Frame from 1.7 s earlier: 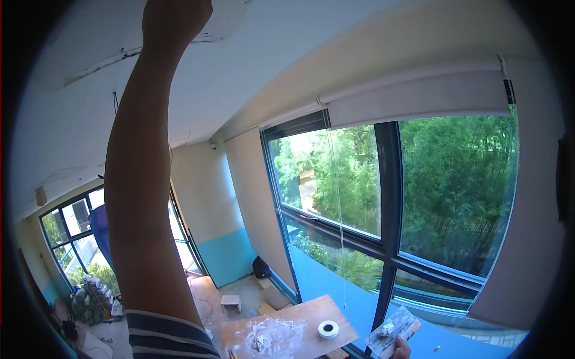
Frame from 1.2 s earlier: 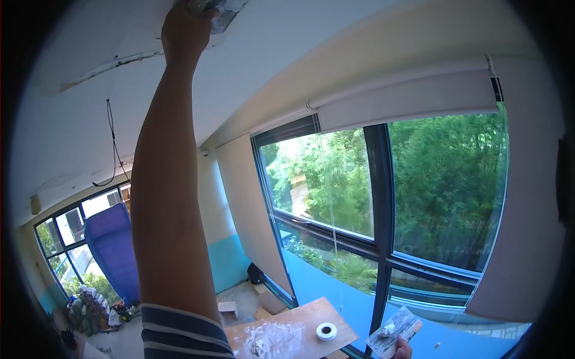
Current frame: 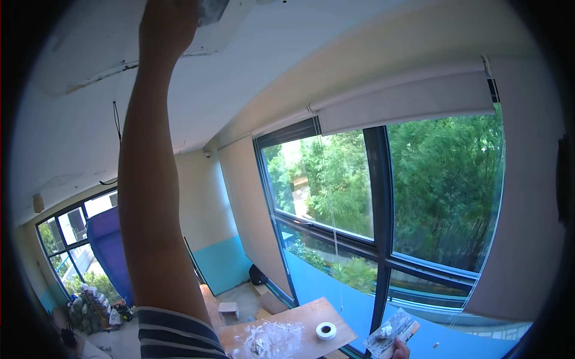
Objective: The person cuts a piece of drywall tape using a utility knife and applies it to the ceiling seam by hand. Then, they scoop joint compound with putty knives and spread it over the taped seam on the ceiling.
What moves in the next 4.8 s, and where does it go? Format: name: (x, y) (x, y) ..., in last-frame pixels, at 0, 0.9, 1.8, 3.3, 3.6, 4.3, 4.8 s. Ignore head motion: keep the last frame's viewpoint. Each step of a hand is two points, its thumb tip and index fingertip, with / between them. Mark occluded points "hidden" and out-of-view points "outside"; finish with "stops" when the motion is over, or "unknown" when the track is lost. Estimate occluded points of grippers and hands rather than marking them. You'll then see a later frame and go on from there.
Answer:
small metal putty knife: (210, 9) (218, 33) (192, 65) (344, 293) (316, 221) (251, 48) (226, 55)
wide putty knife with wooden handle: hidden (393, 333) (398, 338) (379, 303) (380, 310) (420, 319) (422, 323)
left hand: outside (201, 36)/(205, 28) (189, 68)/(176, 71) (338, 293)/(335, 279) (310, 223)/(304, 215) (246, 45)/(248, 38) (221, 65)/(209, 64)

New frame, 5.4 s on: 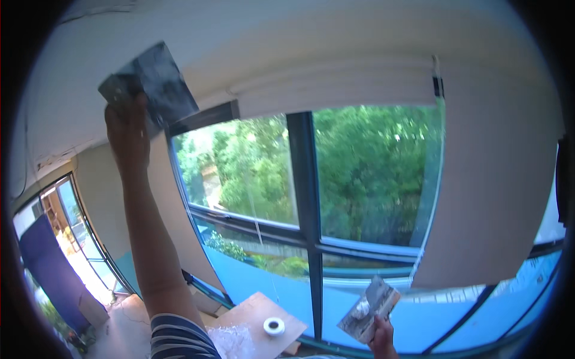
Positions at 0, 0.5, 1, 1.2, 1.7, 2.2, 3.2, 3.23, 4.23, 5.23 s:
small metal putty knife: (151, 87) (347, 303) (361, 305) (353, 301) (291, 268) (256, 188) outside outside hidden outside
wide putty knife with wooden handle: (369, 310) (385, 311) (388, 313) (387, 314) (422, 327) (405, 333) (375, 302) (375, 303) (375, 312) (383, 315)
left hand: (141, 99)/(126, 96) (340, 304)/(337, 290) (352, 309)/(352, 293) (348, 305)/(346, 291) (294, 272)/(282, 272) (255, 192)/(249, 193) outside unknown
right hand: (378, 315)/(377, 304) (388, 316)/(391, 309) (387, 322)/(390, 316) (387, 322)/(391, 316) (427, 330)/(429, 326) (410, 337)/(411, 329) (388, 311)/(383, 304) (387, 311)/(383, 305) (386, 318)/(381, 316) (394, 321)/(388, 318)

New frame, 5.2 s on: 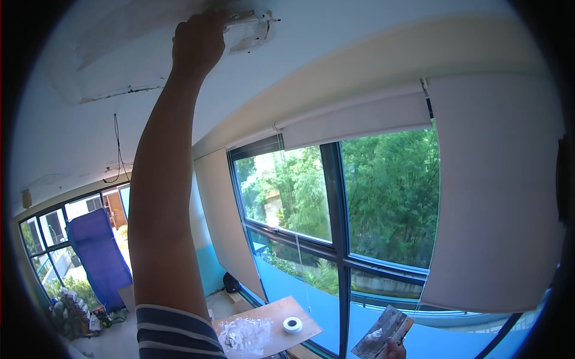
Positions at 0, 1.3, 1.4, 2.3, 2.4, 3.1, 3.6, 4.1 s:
small metal putty knife: (234, 19) (342, 315) (346, 309) (262, 95) (253, 60) (254, 40) (244, 30) (234, 20)
wide putty knife with wooden handle: (383, 333) (404, 321) (411, 311) (400, 311) (405, 314) (412, 324) (402, 327) (396, 330)
left hand: (214, 26)/(215, 16) (338, 315)/(331, 303) (342, 310)/(338, 298) (267, 104)/(248, 99) (256, 68)/(237, 65) (243, 46)/(238, 37) outside (224, 26)/(207, 22)
right hand: (391, 341)/(387, 338) (409, 328)/(413, 318) (412, 321)/(418, 311) (401, 321)/(410, 307) (408, 323)/(415, 313) (414, 331)/(422, 322) (404, 335)/(410, 327) (398, 338)/(404, 331)

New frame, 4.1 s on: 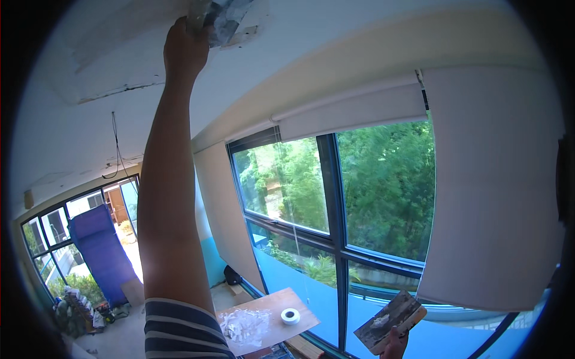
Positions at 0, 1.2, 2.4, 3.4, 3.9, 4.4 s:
small metal putty knife: (218, 16) (292, 28) (408, 157) (321, 281) (329, 300) (362, 296)
wide putty knife with wooden handle: (390, 323) (446, 353) (424, 329) (379, 296) (396, 296) (406, 301)
left hand: (209, 22)/(193, 19) (287, 33)/(297, 30) (400, 166)/(386, 158) (317, 286)/(311, 277) (326, 303)/(323, 295) (356, 299)/(350, 287)
right hand: (391, 332)/(398, 324) outside (436, 335)/(426, 327) (390, 297)/(384, 294) (397, 303)/(403, 298) (395, 318)/(406, 306)

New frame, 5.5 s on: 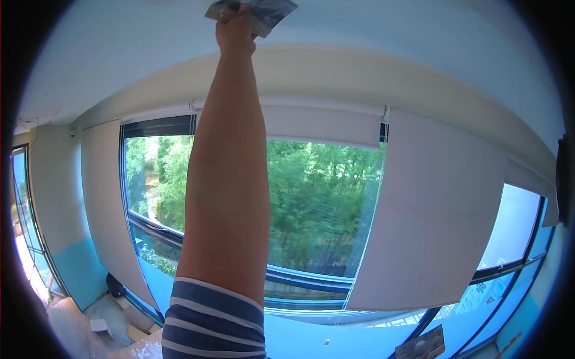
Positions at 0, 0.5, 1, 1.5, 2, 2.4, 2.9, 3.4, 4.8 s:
small metal putty knife: (252, 12) (282, 7) (227, 5) outside (261, 14) (296, 9) (340, 8) (209, 2) (345, 36)
wide putty knife with wooden handle: (420, 346) (408, 343) (410, 346) (408, 337) (406, 336) (405, 338) (398, 338) (394, 338) (378, 337)
left hand: (245, 5)/(233, 10) (276, 6)/(270, 10) (240, 14)/(228, 11) (383, 6)/outside (289, 22)/(270, 20) (363, 1)/outside (333, 4)/outside (216, 5)/(196, 13) (350, 48)/(313, 36)
right hand: (426, 355)/(416, 354) (418, 350)/(407, 349) (419, 349)/(409, 358) (418, 344)/(408, 345) (414, 344)/(405, 343) (415, 344)/(406, 343) (409, 345)/(400, 345) (404, 346)/(394, 344) (390, 339)/(379, 335)

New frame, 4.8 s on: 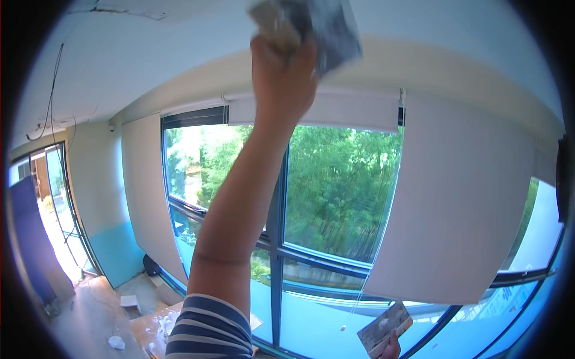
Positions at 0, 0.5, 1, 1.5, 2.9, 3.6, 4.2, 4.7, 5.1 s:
small metal putty knife: (310, 31) (314, 303) (273, 285) (288, 314) (233, 13) (170, 18) (219, 1) outside outside
wide putty knife with wooden handle: (385, 328) (332, 320) (330, 311) (326, 307) (366, 309) (364, 312) (389, 323) (397, 327) (402, 328)
left hand: (313, 41)/(286, 36) (313, 292)/(313, 295) (270, 288)/(261, 282) (275, 322)/(280, 315) (221, 16)/(213, 14) (192, 20)/(178, 24) outside (296, 7)/(278, 8) outside
right hand: (396, 333)/(386, 326) (345, 315)/(329, 314) (343, 310)/(331, 307) (340, 307)/(332, 304) (370, 319)/(378, 312) (370, 324)/(376, 315) (394, 335)/(397, 328) (401, 338)/(404, 331) (407, 340)/(408, 333)

